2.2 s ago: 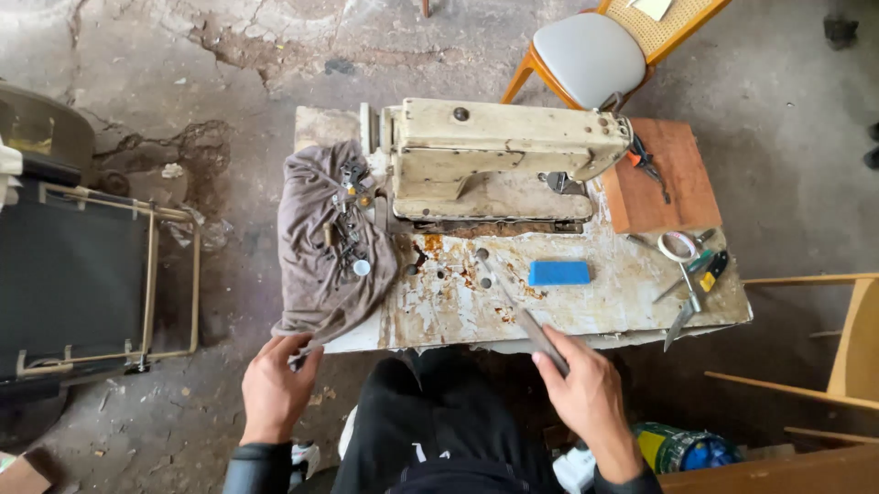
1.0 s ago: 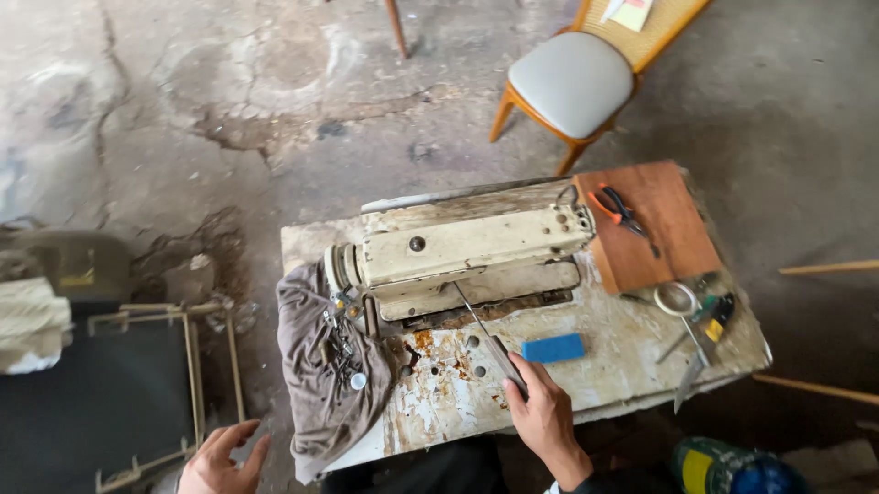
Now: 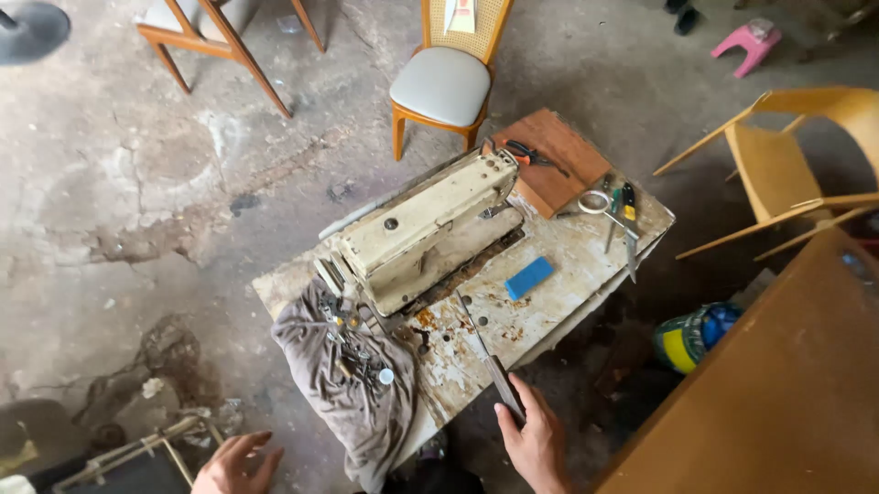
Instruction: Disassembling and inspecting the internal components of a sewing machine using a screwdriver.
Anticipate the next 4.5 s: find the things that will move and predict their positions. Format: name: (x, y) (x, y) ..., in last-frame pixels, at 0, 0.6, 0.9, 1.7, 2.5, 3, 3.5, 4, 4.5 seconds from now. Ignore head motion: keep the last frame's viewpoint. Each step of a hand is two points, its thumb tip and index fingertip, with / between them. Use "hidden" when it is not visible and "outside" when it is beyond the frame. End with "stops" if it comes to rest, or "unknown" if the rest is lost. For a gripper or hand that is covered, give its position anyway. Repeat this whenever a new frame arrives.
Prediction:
long screwdriver with brown handle: (493, 362) (525, 239) (507, 231) (388, 315) (359, 279) (370, 303) (347, 307) (352, 324) (343, 323)
sewing machine handwheel: (331, 274) (331, 274) (331, 274) (331, 274) (331, 274) (331, 274) (331, 274) (331, 274) (346, 290)
left hand: (270, 454)/(259, 440) (253, 444)/(240, 427) (246, 435)/(233, 419) (221, 386)/(226, 362) (89, 307)/(99, 288) (149, 148)/(159, 141) (235, 69)/(247, 63) (356, 58)/(371, 57) (490, 142)/(522, 136)
right hand: (502, 401)/(513, 373) (523, 264)/(512, 268) (506, 245)/(495, 249) (384, 361)/(393, 340) (333, 261)/(340, 277) (353, 274)/(359, 290) (348, 284)/(356, 294) (352, 310)/(356, 309) (351, 313)/(347, 308)

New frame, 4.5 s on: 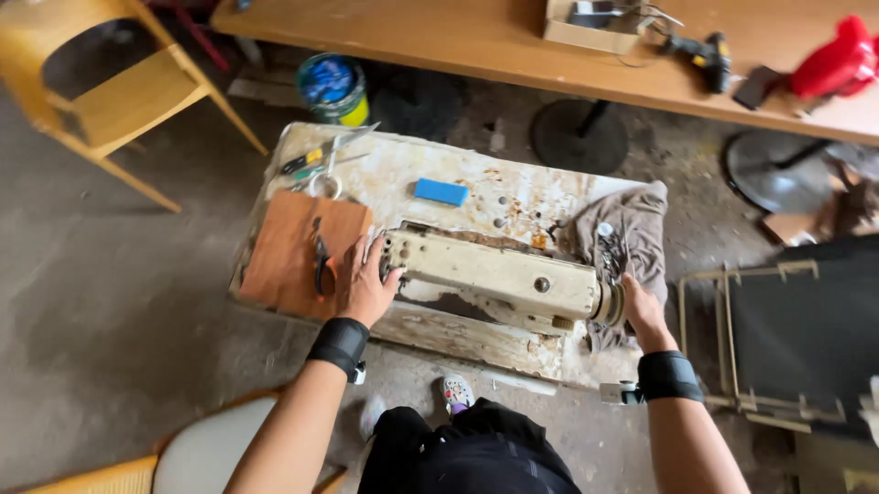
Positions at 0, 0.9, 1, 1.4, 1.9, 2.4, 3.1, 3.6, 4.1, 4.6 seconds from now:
long screwdriver with brown handle: (640, 274) (653, 284) (663, 271) (626, 270) (656, 264) (632, 265) (635, 264) (657, 264) (656, 257) (655, 256)
left hand: (398, 270)/(380, 237) (363, 230)/(388, 229) (370, 232)/(388, 229) (380, 268)/(390, 225) (385, 271)/(390, 220) stops

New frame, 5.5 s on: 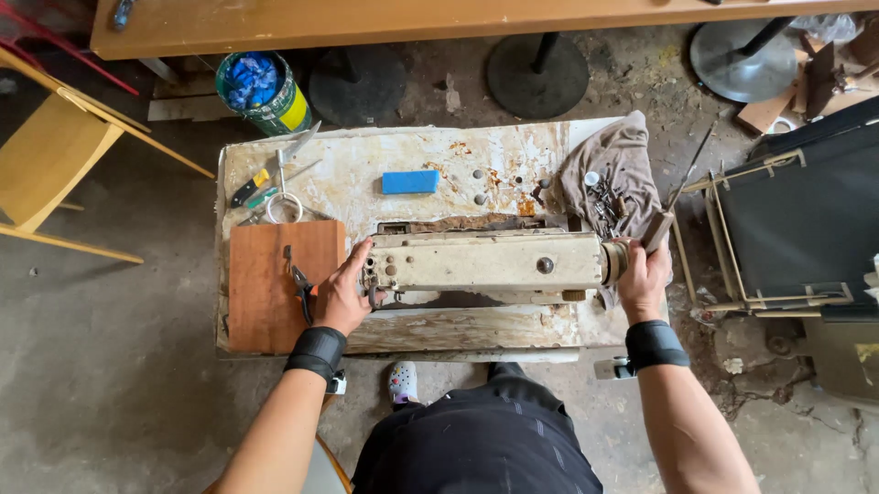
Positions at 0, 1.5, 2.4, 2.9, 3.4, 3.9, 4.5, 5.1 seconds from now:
long screwdriver with brown handle: (669, 213) (682, 269) (597, 284) (568, 284) (584, 284) (574, 284) (611, 314) (570, 303)
left hand: (383, 293)/(366, 237) (382, 299)/(368, 238) (378, 296)/(366, 237) (378, 294)/(368, 236) (376, 298)/(365, 236) (373, 296)/(363, 234) (375, 291)/(369, 234) (346, 281)/(340, 233)
right hand: (636, 240)/(629, 237) (660, 245)/(647, 249) (564, 292)/(571, 308) (558, 294)/(582, 296) (558, 297)/(580, 295) (557, 294)/(577, 290) (580, 308)/(579, 322) (543, 299)/(542, 307)

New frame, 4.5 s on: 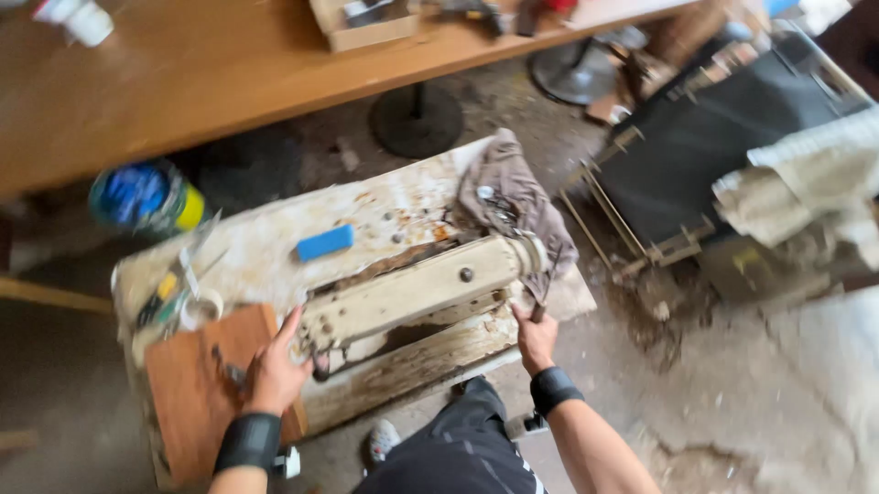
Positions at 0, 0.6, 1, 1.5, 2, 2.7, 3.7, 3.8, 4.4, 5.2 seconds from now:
long screwdriver with brown handle: (541, 302) (507, 305) (506, 305) (520, 318) (540, 279) (520, 299) (599, 403) (614, 412) (625, 423) (602, 429)
left hand: (319, 355)/(297, 303) (289, 359)/(270, 313) (302, 366)/(275, 317) (280, 361)/(265, 316) (302, 364)/(273, 317) (306, 366)/(275, 316) (314, 361)/(293, 313) (312, 358)/(292, 309) (323, 367)/(297, 314) (325, 366)/(299, 317)
right hand: (515, 306)/(519, 319) (482, 310)/(484, 317) (482, 311)/(482, 324) (492, 318)/(491, 327) (515, 282)/(519, 289) (509, 298)/(493, 313) (571, 412)/(580, 409) (595, 421)/(602, 421) (605, 431)/(609, 426) (582, 440)/(584, 442)

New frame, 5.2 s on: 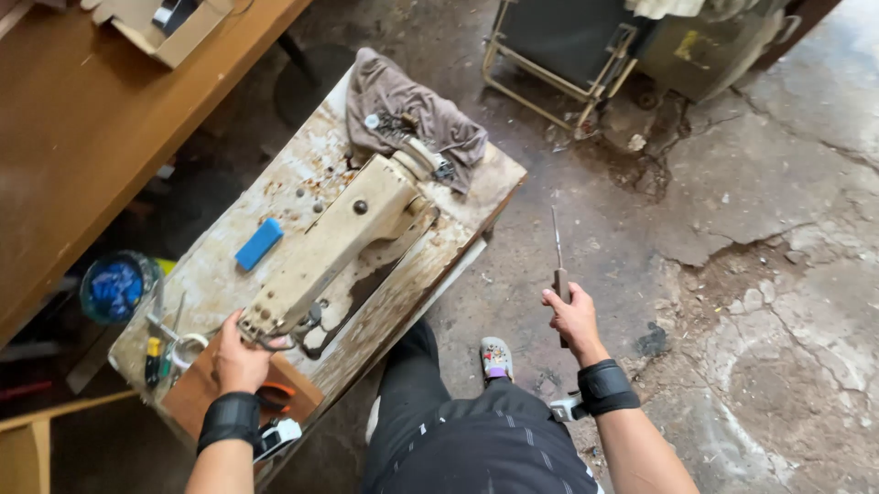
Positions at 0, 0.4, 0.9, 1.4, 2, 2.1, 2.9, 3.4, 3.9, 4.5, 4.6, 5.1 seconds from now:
long screwdriver with brown handle: (560, 272) (526, 271) (531, 274) (501, 264) (519, 245) (502, 219) (390, 300) (358, 332) (315, 317) (281, 290) (282, 291) (327, 291)
right hand: (545, 290)/(550, 292) (518, 288)/(523, 290) (522, 296)/(527, 300) (496, 286)/(504, 286) (513, 259)/(520, 266) (502, 249)/(510, 254) (401, 319)/(405, 297) (372, 347)/(369, 320) (360, 329)/(335, 304) (323, 284)/(319, 268) (327, 284)/(320, 267) (365, 300)/(362, 283)

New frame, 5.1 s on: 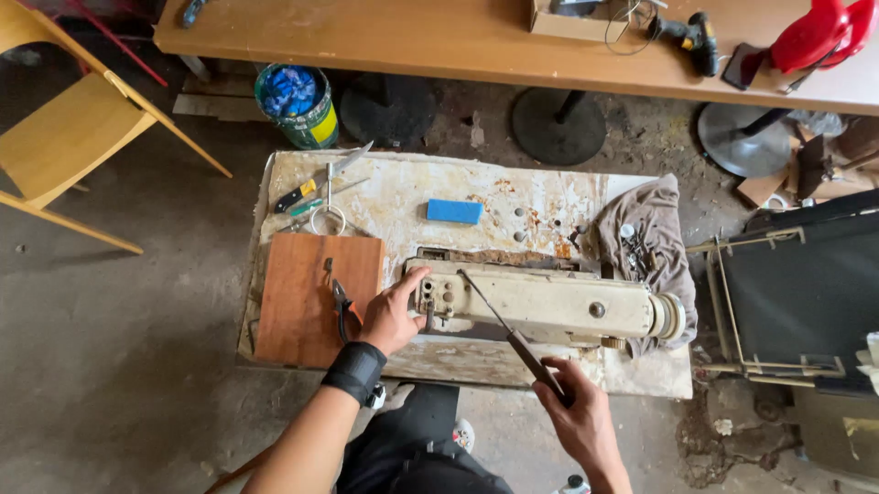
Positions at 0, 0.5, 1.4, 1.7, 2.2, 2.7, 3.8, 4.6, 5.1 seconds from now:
long screwdriver with brown handle: (512, 336) (500, 328) (489, 315) (494, 321) (498, 329) (524, 368) (519, 447) (489, 379) (467, 324)
left hand: (427, 317)/(427, 266) (427, 314)/(426, 262) (428, 317)/(428, 265) (433, 318)/(432, 265) (432, 315)/(431, 263) (424, 326)/(420, 267) (339, 382)/(325, 356) (356, 281)/(343, 277) (338, 276)/(331, 277)
right hand: (539, 383)/(544, 364) (521, 374)/(529, 349) (513, 359)/(519, 335) (518, 363)/(524, 339) (523, 379)/(530, 354) (550, 418)/(559, 393) outside/(554, 469) (508, 417)/(523, 399) (484, 364)/(502, 348)

